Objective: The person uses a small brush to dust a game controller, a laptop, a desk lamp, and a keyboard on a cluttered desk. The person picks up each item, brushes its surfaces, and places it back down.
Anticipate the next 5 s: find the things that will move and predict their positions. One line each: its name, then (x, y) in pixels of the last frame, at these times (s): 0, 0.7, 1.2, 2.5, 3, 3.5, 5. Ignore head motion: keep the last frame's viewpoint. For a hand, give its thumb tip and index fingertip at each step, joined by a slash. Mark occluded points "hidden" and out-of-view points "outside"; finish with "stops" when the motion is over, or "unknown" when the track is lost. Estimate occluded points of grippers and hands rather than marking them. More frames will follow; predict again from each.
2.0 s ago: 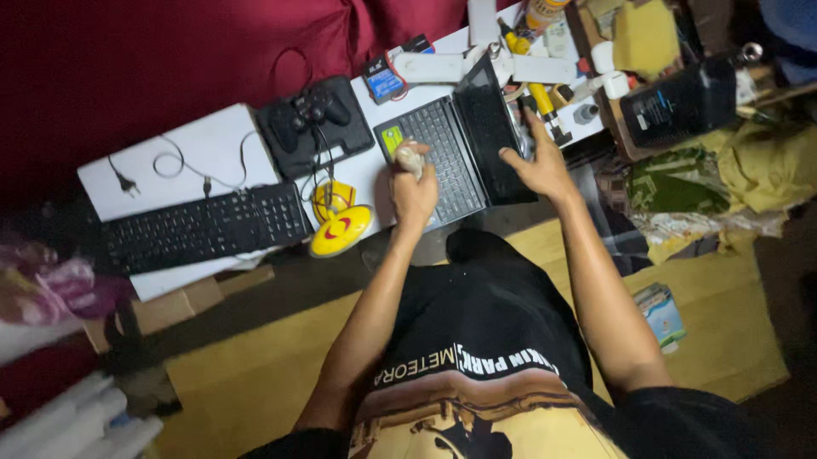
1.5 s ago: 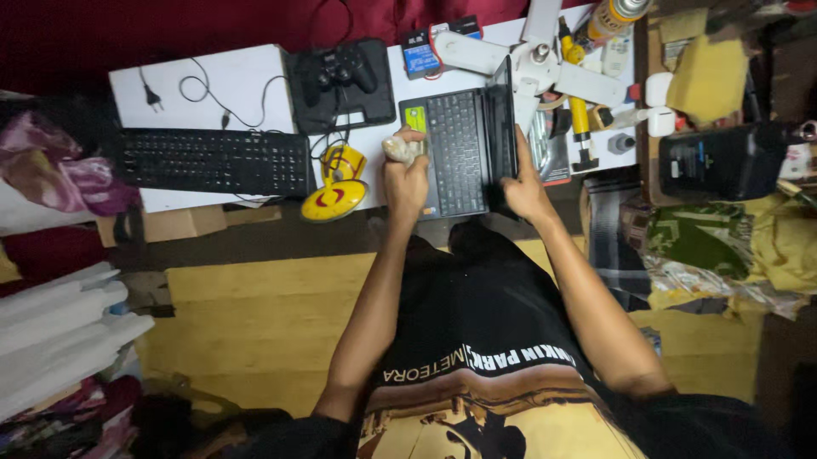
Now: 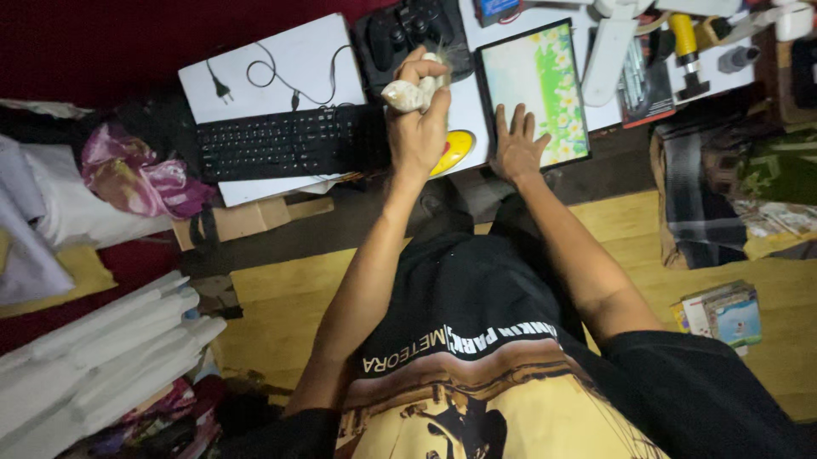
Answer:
small black laptop with floral lid: (534, 97) (554, 53) (554, 53) (554, 53) (554, 53) (554, 53) (553, 85)
white-handled paintbrush: (415, 89) (519, 99) (568, 65) (562, 89) (582, 159) (540, 81) (606, 153)
left hand: (443, 89)/(441, 71) (533, 109)/(507, 70) (573, 75)/(535, 40) (505, 176)/(499, 131) (511, 182)/(504, 141) (507, 195)/(496, 157) (510, 176)/(492, 138)
right hand: (493, 159)/(503, 106) (523, 152)/(549, 103) (541, 83)/(550, 49) (567, 108)/(540, 83) (597, 181)/(571, 159) (540, 100)/(519, 69) (586, 153)/(596, 133)

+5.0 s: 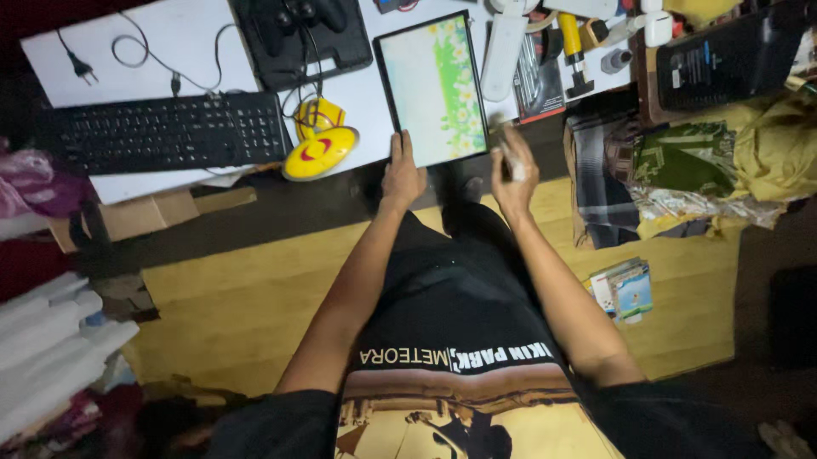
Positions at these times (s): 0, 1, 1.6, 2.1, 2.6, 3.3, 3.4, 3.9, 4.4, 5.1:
small black laptop with floral lid: (431, 92) (409, 90) (437, 63) (431, 84) stops
white-handled paintbrush: (509, 150) (514, 152) (460, 117) (532, 98) (477, 88) (403, 79) (386, 95) (384, 123) (370, 171) (512, 119)
yellow gooseneck desk lamp: (320, 139) (320, 139) (320, 139) (320, 139) (322, 141) (293, 102) (277, 93) (143, 108) (84, 106) (274, 58)
left hand: (422, 170)/(402, 129) (429, 25)/(428, 18) (413, 120)/(398, 114) (345, 154)/(288, 128) (381, 154)/(361, 106) (313, 112)/(308, 77) (301, 99)/(293, 66) (225, 93)/(222, 63) (175, 90)/(171, 60) (346, 56)/(350, 28)
right hand: (490, 150)/(499, 128) (510, 168)/(496, 146) (462, 117)/(461, 95) (514, 96)/(525, 65) (441, 97)/(441, 60) (407, 99)/(400, 67) (403, 110)/(390, 80) (388, 133)/(367, 116) (382, 169)/(364, 168) (510, 76)/(503, 96)

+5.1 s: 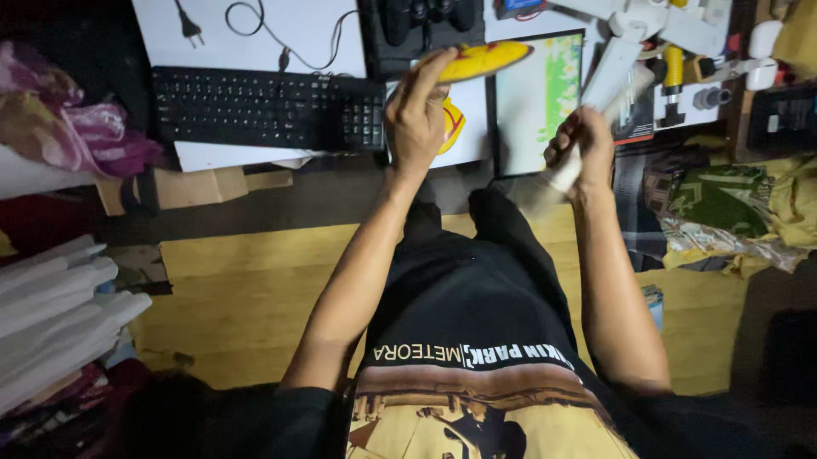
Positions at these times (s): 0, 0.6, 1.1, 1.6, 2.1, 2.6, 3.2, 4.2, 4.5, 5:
white-handled paintbrush: (577, 153) (600, 145) (698, 142) (755, 209) (704, 140) (642, 120) (645, 85) (605, 121) (552, 132) (519, 191)
yellow gooseneck desk lamp: (465, 87) (506, 133) (547, 152) (610, 155) (581, 132) (575, 91) (574, 77) (555, 76) (525, 78) (516, 95)
left hand: (438, 77)/(449, 52) (517, 186)/(516, 150) (408, 95)/(396, 58) (440, 100)/(436, 99) (479, 67)/(480, 69) (481, 80)/(489, 77) (478, 88)/(485, 84) (496, 104)/(486, 66) (481, 91)/(473, 62) (440, 90)/(445, 86)
right hand: (582, 112)/(569, 129) (570, 127)/(561, 125) (663, 165)/(658, 132) (744, 179)/(720, 162) (676, 142)/(669, 128) (625, 102)/(620, 94) (627, 66)/(615, 64) (568, 125)/(622, 58) (513, 129)/(572, 95) (500, 172)/(518, 161)

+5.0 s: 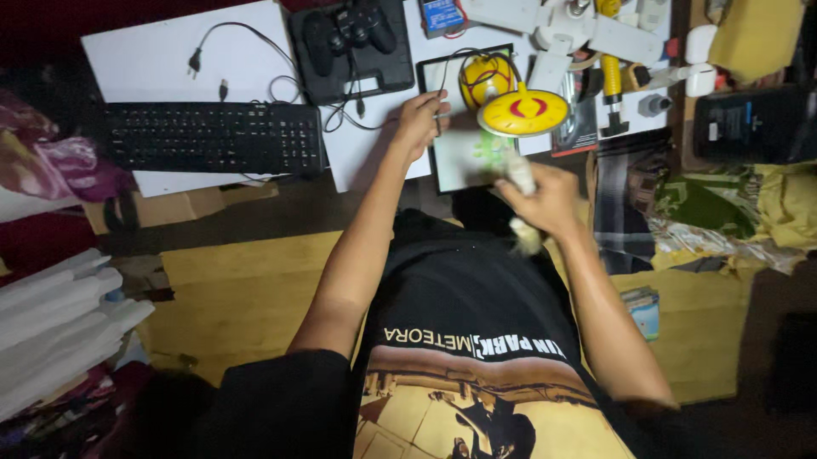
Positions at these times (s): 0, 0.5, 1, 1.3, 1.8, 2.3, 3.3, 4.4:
white-handled paintbrush: (522, 201) (463, 153) (474, 152) (451, 173) (464, 154) (477, 150) (490, 156) (705, 210)
left hand: (440, 101)/(446, 97) (451, 103)/(457, 101) (403, 145)/(409, 146) (428, 109)/(438, 109) (419, 94)/(436, 84) (398, 107)/(394, 93) (397, 117)/(403, 131) (470, 73)/(469, 74)
right hand: (502, 183)/(520, 171) (453, 136)/(463, 135) (463, 134)/(471, 125) (433, 160)/(440, 133) (448, 133)/(451, 124) (465, 125)/(468, 123) (465, 145)/(463, 138) (677, 192)/(681, 155)

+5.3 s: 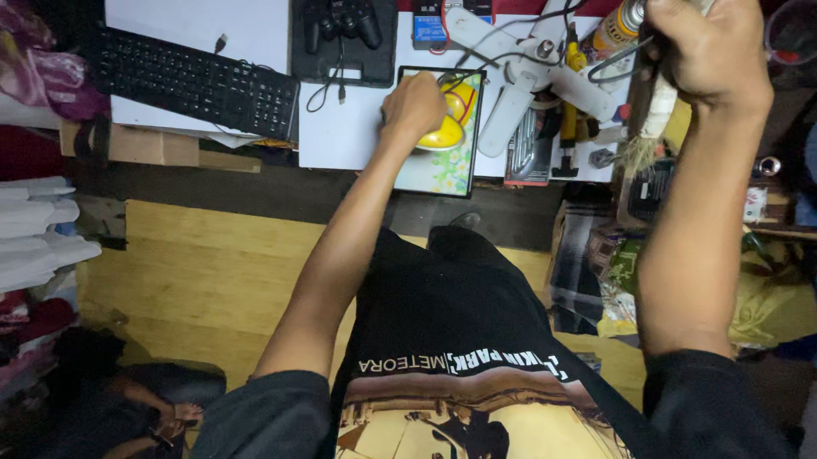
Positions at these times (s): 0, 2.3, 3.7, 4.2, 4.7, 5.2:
white-handled paintbrush: (666, 83) outside outside (528, 62) (647, 64) outside
yellow gooseneck desk lamp: (443, 117) (240, 79) (315, 76) outside outside (346, 80)
left hand: (442, 98)/(433, 95) (238, 56)/(262, 52) (287, 70)/(313, 71) outside outside (269, 69)/(304, 81)
right hand: (659, 5)/(663, 13) outside outside (483, 47)/(485, 46) (590, 52)/(586, 9) outside

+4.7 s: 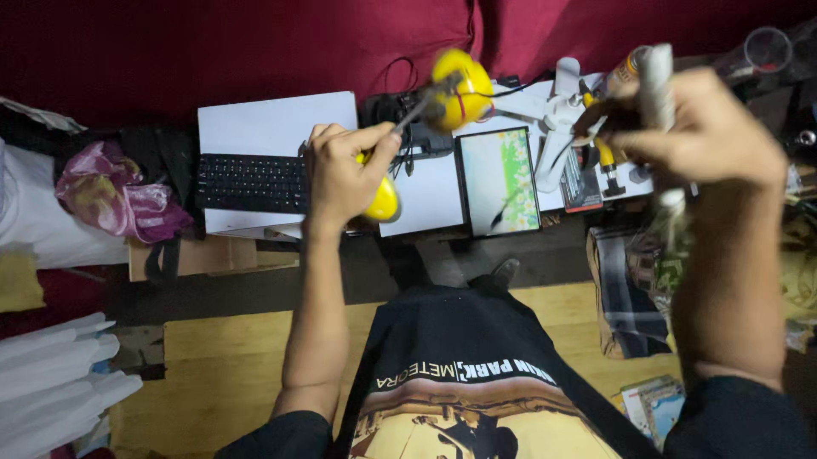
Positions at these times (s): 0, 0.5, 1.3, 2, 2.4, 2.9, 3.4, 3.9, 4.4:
white-handled paintbrush: (664, 147) (618, 79) (648, 181) (610, 90) (565, 178) (686, 68) (558, 128) (608, 150) (583, 110)
yellow gooseneck desk lamp: (411, 121) (530, 219) (396, 80) (537, 158) (320, 77) (415, 159) (375, 60) (397, 116) (481, 189)
left hand: (395, 139)/(392, 129) (397, 205)/(415, 207) (381, 112)/(378, 98) (333, 177)/(363, 183) (322, 106)/(342, 97) (380, 174)/(387, 165) (328, 137)/(367, 137) (376, 133)/(383, 124) (337, 198)/(364, 204)
right hand: (614, 145)/(602, 117) (586, 40)/(600, 32) (596, 189)/(574, 158) (579, 95)/(567, 92) (531, 170)/(513, 151) (665, 42)/(660, 38) (518, 111)/(519, 99) (591, 139)/(562, 109) (546, 104)/(543, 90)

